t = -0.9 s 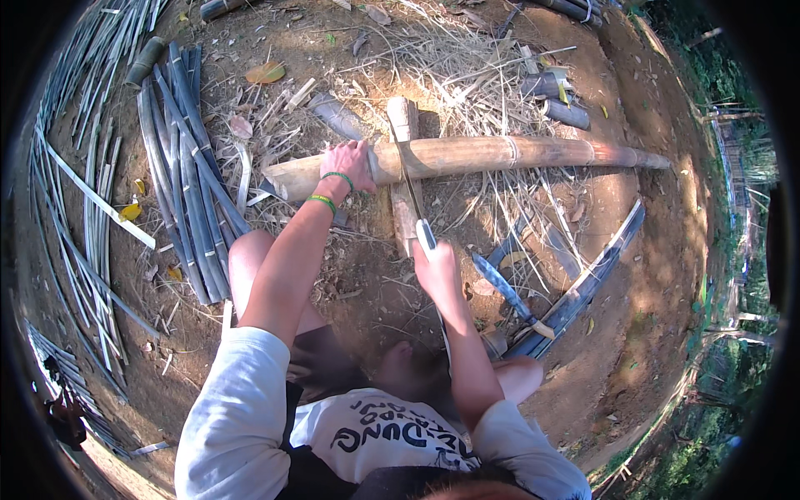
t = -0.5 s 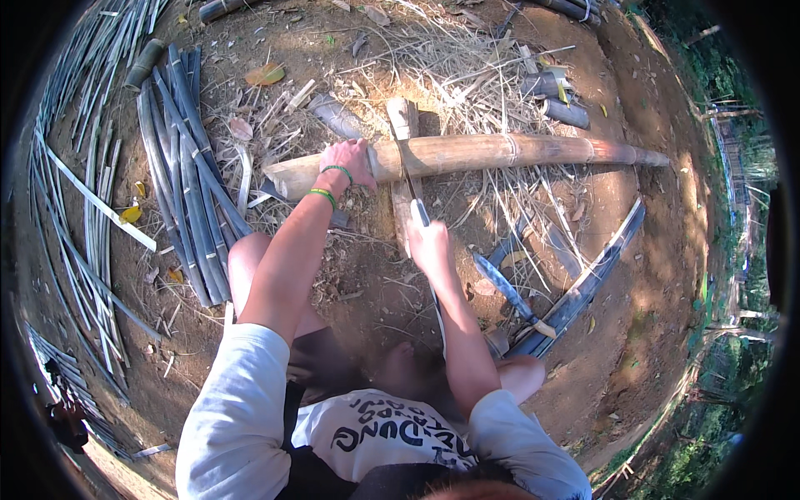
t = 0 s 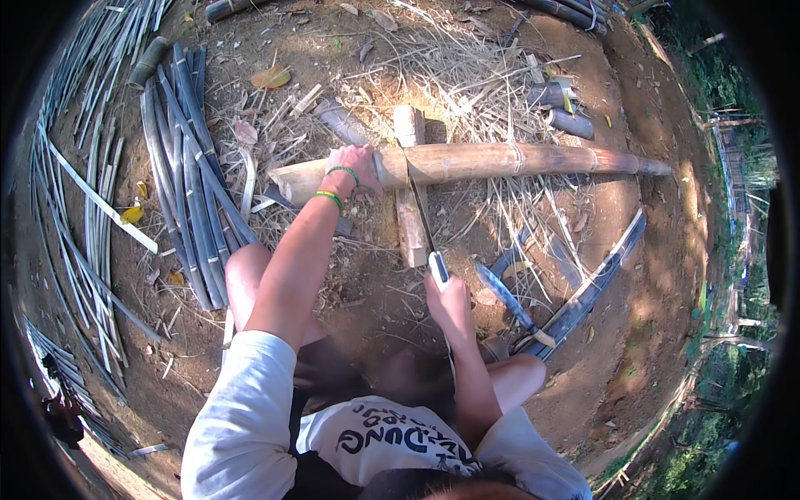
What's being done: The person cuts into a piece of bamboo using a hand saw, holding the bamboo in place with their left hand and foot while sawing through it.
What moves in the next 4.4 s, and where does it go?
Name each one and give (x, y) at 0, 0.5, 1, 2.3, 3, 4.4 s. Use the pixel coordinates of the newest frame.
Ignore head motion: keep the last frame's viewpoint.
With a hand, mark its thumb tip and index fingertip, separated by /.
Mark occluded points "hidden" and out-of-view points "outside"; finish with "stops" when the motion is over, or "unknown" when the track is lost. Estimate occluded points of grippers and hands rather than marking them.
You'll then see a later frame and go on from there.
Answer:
hand saw with white and black handle: (438, 265) (423, 203) (458, 158) (423, 202) (422, 187) (433, 204)
long tan bamboo pole: (504, 160) (506, 165) (514, 167) (501, 139) (500, 140) (516, 155)
left hand: (378, 196)/(366, 158) (383, 203)/(370, 161) (391, 206)/(377, 163) (371, 176)/(370, 125) (371, 176)/(371, 128) (384, 197)/(379, 154)
right hand: (431, 271)/(436, 284) (412, 211)/(419, 223) (442, 168)/(444, 180) (413, 211)/(420, 225) (412, 191)/(418, 206) (423, 204)/(428, 210)

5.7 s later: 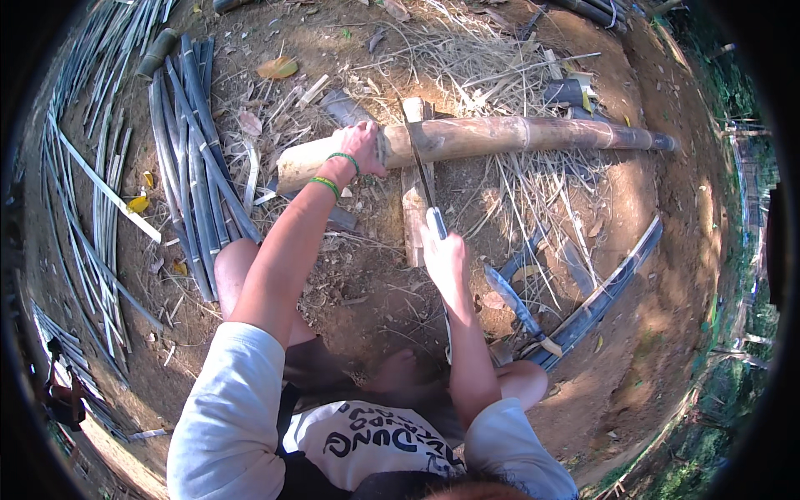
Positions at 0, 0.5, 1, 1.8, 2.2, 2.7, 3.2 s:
hand saw with white and black handle: (435, 221) (436, 248) (451, 264) (436, 228) (423, 220) (496, 189) (492, 187)
long tan bamboo pole: (506, 135) (501, 131) (513, 133) (501, 133) (524, 139) stops
short tan bamboo section: hidden hidden hidden hidden (332, 180) (330, 177) (235, 141)
left hand: (381, 176)/(372, 129) (379, 173)/(368, 128) (389, 169)/(379, 125) (382, 173)/(374, 129) (366, 185)/(353, 147) (365, 189)/(351, 145) (374, 166)/(356, 108)
right hand: (426, 231)/(431, 242) (427, 251)/(431, 259) (438, 262)/(442, 267) (427, 238)/(434, 247) (413, 216)/(421, 226) (478, 196)/(486, 206) (477, 179)/(479, 195)

